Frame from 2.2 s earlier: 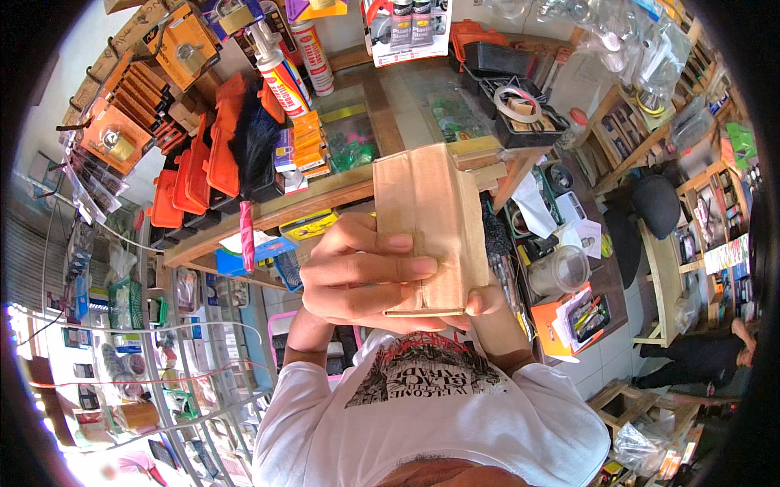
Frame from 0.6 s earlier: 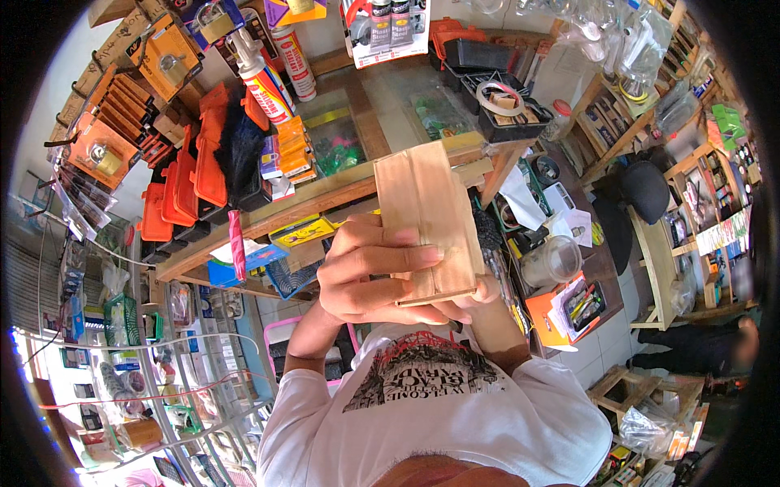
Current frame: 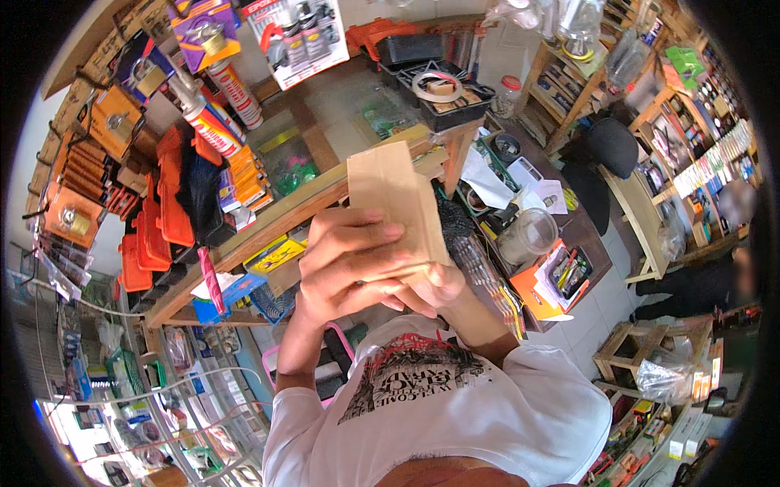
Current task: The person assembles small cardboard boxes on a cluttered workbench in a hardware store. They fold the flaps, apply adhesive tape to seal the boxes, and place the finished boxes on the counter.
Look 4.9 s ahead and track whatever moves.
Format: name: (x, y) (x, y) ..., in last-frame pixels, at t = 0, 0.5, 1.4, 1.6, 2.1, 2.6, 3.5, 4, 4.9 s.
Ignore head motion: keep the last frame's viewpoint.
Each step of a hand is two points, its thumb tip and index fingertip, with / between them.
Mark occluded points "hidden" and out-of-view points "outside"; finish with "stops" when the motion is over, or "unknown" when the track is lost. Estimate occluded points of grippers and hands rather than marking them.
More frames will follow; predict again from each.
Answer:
small brown cardboard box: (395, 209) (434, 195) (451, 215) (413, 212) (400, 233) (357, 166) (315, 146) (329, 153) (322, 132)
left hand: (406, 291)/(401, 250) (417, 247)/(413, 213) (397, 232)/(391, 187) (361, 235)/(355, 187) (352, 249)/(360, 219) (364, 199)/(323, 130) (343, 149)/(295, 119) (350, 157)/(303, 130) (342, 149)/(301, 113)
right hand: (440, 268)/(379, 244) (458, 243)/(399, 227) (393, 284)/(395, 246) (473, 264)/(435, 232) (470, 201)/(381, 200) (397, 161)/(357, 146) (349, 139)/(323, 132) (356, 141)/(330, 136) (445, 110)/(442, 97)

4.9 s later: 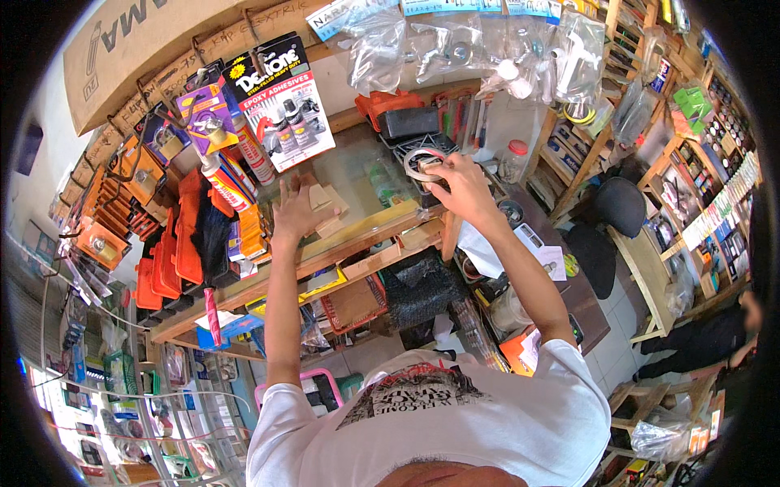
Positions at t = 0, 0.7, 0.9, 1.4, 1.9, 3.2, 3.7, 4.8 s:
roll of beige adhesive tape: (425, 164) (424, 185) (430, 219) (420, 274) (400, 363) (399, 370) (400, 372) (416, 380)
black-handled scissors: hidden (445, 172) (445, 172) (445, 172) (445, 172) (445, 172) (451, 167) (489, 251)
left hand: (339, 215)/(307, 176) (398, 213)/(386, 180) (410, 225)/(408, 209) (405, 273)/(402, 271) (400, 351)/(402, 346) (397, 355)/(391, 353) (398, 359)/(392, 359) (417, 364)/(408, 363)
right hand: (433, 186)/(431, 172) (426, 223)/(431, 208) (427, 254)/(431, 239) (416, 305)/(424, 291) (404, 382)/(414, 379) (454, 185)/(464, 162) (450, 179)/(460, 157) (490, 270)/(481, 249)

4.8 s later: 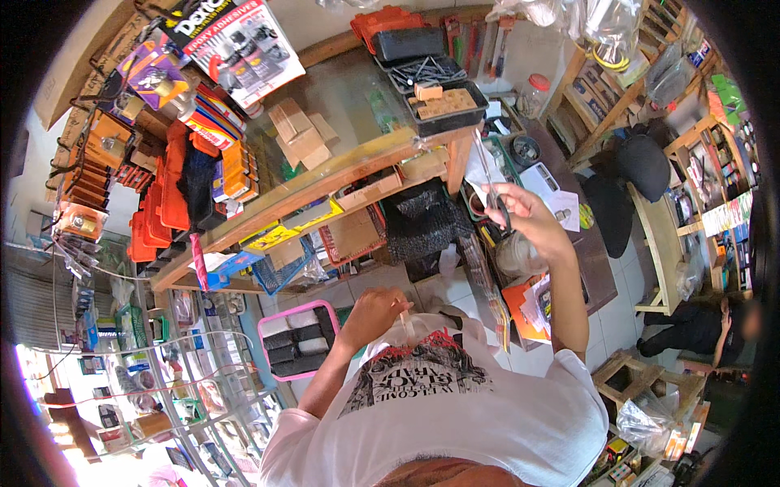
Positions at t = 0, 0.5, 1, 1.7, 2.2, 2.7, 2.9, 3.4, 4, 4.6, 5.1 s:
roll of beige adhesive tape: (406, 326) (424, 336) (427, 334) (425, 333) (428, 337) (425, 342) (424, 342) (425, 343) (423, 345) (429, 343) (430, 330)
black-handled scissors: (492, 195) (490, 271) (472, 309) (468, 322) (467, 326) (458, 328) (457, 327) (453, 327) (449, 330) (453, 328) (489, 307)
left hand: (408, 308)/(399, 306) (427, 314)/(421, 310) (426, 311)/(423, 308) (424, 304)/(421, 302) (433, 310)/(430, 307) (429, 313)/(427, 312) (426, 315)/(425, 315) (428, 315)/(428, 314) (428, 319)/(424, 318) (431, 315)/(429, 317) (431, 326)/(424, 285)
right hand: (493, 215)/(485, 190) (488, 291)/(483, 267) (484, 326)/(470, 305) (485, 337)/(469, 318) (478, 343)/(463, 320) (468, 343)/(458, 321) (465, 346)/(456, 322) (464, 345)/(452, 322) (461, 347)/(447, 326) (467, 346)/(450, 326) (495, 323)/(488, 292)

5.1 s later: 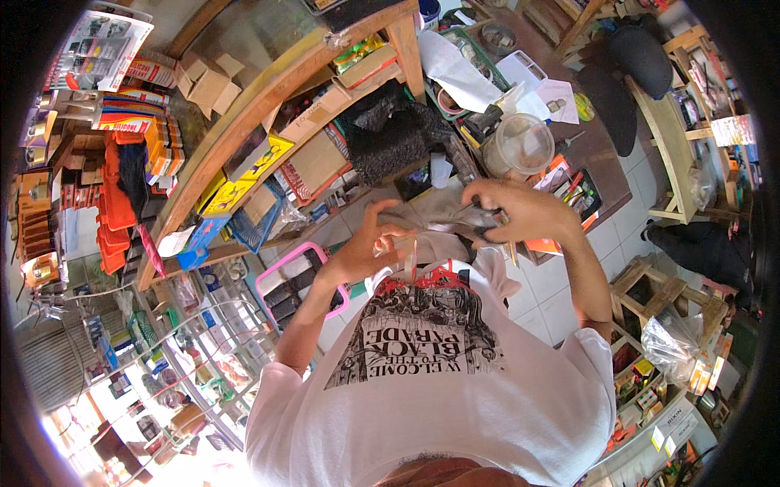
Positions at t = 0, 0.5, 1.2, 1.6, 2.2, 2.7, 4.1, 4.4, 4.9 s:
roll of beige adhesive tape: (408, 259) (414, 244) (334, 220) (358, 206) (304, 229) (309, 210) (367, 207) (369, 213) (382, 226)
black-handled scissors: (473, 222) outside hidden hidden hidden hidden hidden hidden hidden
short strip of tape: hidden hidden (245, 168) (251, 131) (168, 169) (188, 158) (291, 221) (289, 248) (332, 336)
left hand: (406, 254)/(393, 205) (423, 265)/(392, 189) (378, 246)/(249, 177) (414, 235)/(230, 147) (396, 243)/(135, 208) (397, 225)/(144, 202) (433, 238)/(248, 301) (434, 232)/(261, 323) (429, 279)/(324, 267)
right hand: (485, 241)/(469, 203) (410, 5)/outside outside outside outside (389, 155)/(326, 56) (397, 202)/(443, 199) (404, 203)/(454, 217) (404, 244)/(459, 278)

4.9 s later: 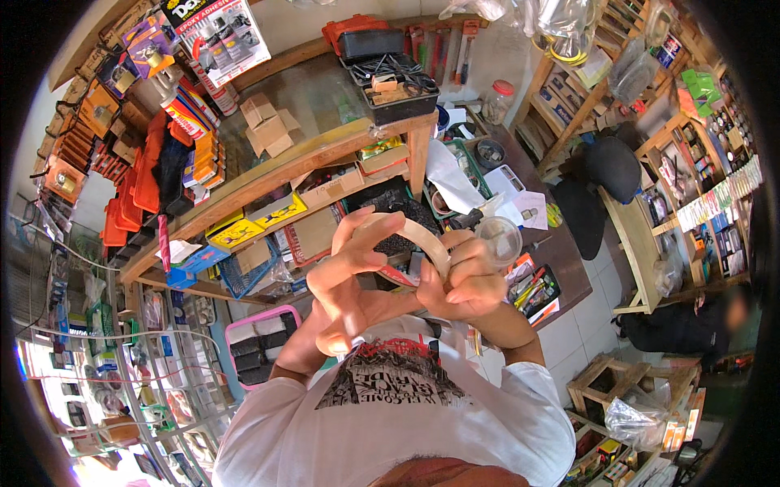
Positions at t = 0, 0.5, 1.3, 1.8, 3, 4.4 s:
roll of beige adhesive tape: (405, 251) (404, 259) (412, 263) (408, 267) (365, 224) (386, 83)
short strip of tape: (350, 326) (357, 344) (370, 334) (363, 300) hidden hidden
left hand: (424, 301)/(371, 260) (423, 304)/(372, 276) (436, 298)/(373, 311) (442, 298)/(364, 317) (400, 250)/(325, 201) (250, 216)/(251, 199)
right hand: (413, 270)/(450, 286) (417, 275)/(451, 297) (424, 282)/(458, 309) (431, 289)/(479, 266) (418, 211)/(410, 210) (398, 102)/(393, 91)

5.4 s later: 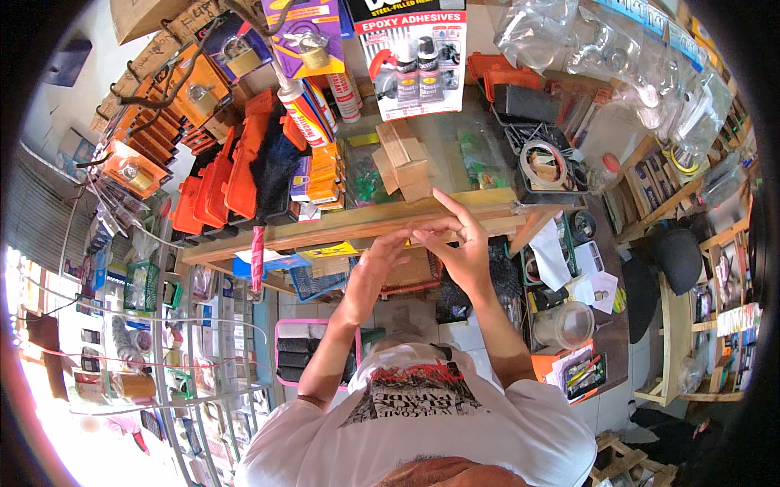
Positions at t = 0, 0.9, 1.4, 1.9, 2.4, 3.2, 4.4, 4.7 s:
small brown cardboard box: (403, 161) (410, 162) (416, 172) stops
short strip of tape: hidden (436, 207) (432, 168) (420, 182) (414, 189) hidden hidden hidden
left hand: (364, 254)/(404, 231) (411, 183)/(412, 156) (422, 195)/(423, 165) (423, 196)/(419, 161) (418, 194)/(421, 166) (416, 194)/(426, 175) (417, 191)/(422, 178) (427, 186)/(420, 180)
right hand: (418, 236)/(436, 191) (469, 220)/(458, 202) (483, 193)/(457, 172) (485, 192)/(450, 179) (487, 194)/(443, 175) (484, 197)/(444, 175) (461, 225)/(442, 208) (456, 232)/(440, 218)

